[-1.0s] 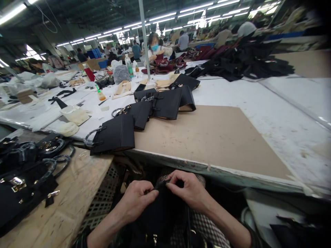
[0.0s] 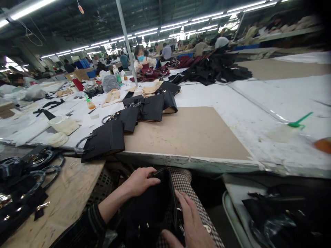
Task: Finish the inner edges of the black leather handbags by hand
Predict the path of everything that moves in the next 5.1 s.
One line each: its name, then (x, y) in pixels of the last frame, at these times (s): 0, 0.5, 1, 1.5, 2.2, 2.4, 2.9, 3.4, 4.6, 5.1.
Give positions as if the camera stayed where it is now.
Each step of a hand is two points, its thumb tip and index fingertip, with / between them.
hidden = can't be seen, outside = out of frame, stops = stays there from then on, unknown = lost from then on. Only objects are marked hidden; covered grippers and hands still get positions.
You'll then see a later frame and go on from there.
black leather handbag: (150, 210) (175, 246) (176, 232) (179, 228) (175, 230) (177, 231) (176, 227) (175, 230) (177, 230) (175, 226)
left hand: (159, 181)/(156, 182) (146, 207)/(154, 201) (167, 199)/(163, 197) (169, 204)/(166, 202) (170, 203)/(166, 202) (172, 200)/(167, 200) (167, 203)/(163, 202) (171, 203)/(166, 203) (166, 194)/(164, 196) (168, 192)/(166, 195)
right hand: (172, 227)/(174, 193) (218, 247)/(202, 222) (205, 219)/(196, 216) (203, 214)/(200, 204) (203, 215)/(204, 224) (202, 214)/(212, 230) (200, 215)/(194, 209) (198, 214)/(197, 217) (199, 211)/(204, 210) (198, 209)/(196, 203)

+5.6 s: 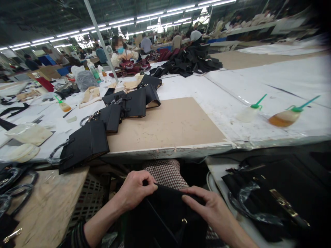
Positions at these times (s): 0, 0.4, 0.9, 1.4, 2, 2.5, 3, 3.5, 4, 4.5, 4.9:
black leather handbag: (164, 220) (167, 223) (174, 215) (176, 214) (174, 214) (169, 216) (175, 221) (174, 217) (177, 219) (180, 224) (176, 229)
left hand: (156, 186)/(153, 190) (157, 187)/(154, 191) (151, 191)/(147, 178) (151, 188)/(153, 189) (152, 187)/(154, 187) (152, 187)/(152, 191) (147, 190)/(147, 190) (148, 186)/(149, 189) (150, 186)/(151, 190) (151, 186)/(150, 190) (148, 187)/(149, 191)
right hand: (184, 196)/(179, 194) (172, 196)/(180, 208) (166, 193)/(164, 198) (169, 191)/(162, 190) (157, 188)/(165, 191) (155, 194)/(157, 197) (154, 194)/(160, 197) (154, 189)/(162, 196) (155, 190)/(156, 195) (157, 193)/(160, 199) (156, 196)/(160, 201)

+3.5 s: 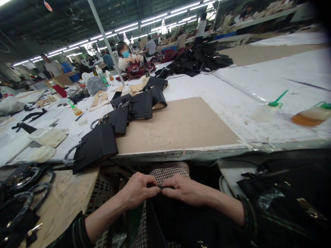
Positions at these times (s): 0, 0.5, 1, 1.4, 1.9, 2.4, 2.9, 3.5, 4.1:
black leather handbag: (186, 223) (189, 225) (192, 231) (189, 236) (189, 242) (177, 240) (174, 229) (166, 221) (164, 214)
left hand: (158, 190)/(159, 192) (160, 189)/(160, 194) (160, 189)/(160, 193) (157, 190)/(159, 195) (150, 195)/(151, 202) (152, 200)/(158, 184) (149, 200)/(147, 210) (145, 202)/(141, 205) (144, 196)/(145, 193)
right hand: (164, 193)/(173, 200) (165, 193)/(166, 199) (166, 197)/(170, 203) (166, 200)/(171, 206) (162, 199)/(171, 207) (164, 178)/(167, 179) (162, 182)/(152, 174) (161, 185)/(162, 185) (160, 184)/(156, 185)

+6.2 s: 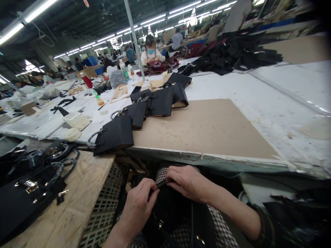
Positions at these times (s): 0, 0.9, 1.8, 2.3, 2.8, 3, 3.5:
black leather handbag: (176, 217) (175, 216) (175, 211) (175, 213) (175, 215) (172, 232) (177, 238)
left hand: (155, 191)/(157, 193) (157, 191)/(155, 185) (165, 188)/(163, 192) unknown
right hand: (171, 184)/(169, 183) (171, 182)/(169, 183) (172, 186)/(166, 188) (177, 186)/(170, 184) (178, 188)/(176, 194) (174, 185)/(177, 193) (176, 172)/(174, 177)

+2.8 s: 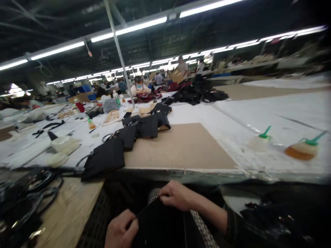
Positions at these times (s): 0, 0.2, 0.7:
black leather handbag: (163, 227) (161, 247) (165, 247)
left hand: (138, 215)/(138, 229) (135, 219)/(136, 227) (142, 210)/(142, 223)
right hand: (165, 200)/(164, 207) (161, 198)/(164, 207) (161, 183)/(161, 191)

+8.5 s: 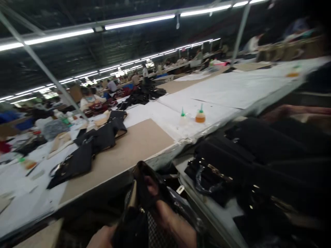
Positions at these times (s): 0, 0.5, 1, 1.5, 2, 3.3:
black leather handbag: (147, 210) (126, 230) (119, 227) (117, 235) (115, 232) (119, 236)

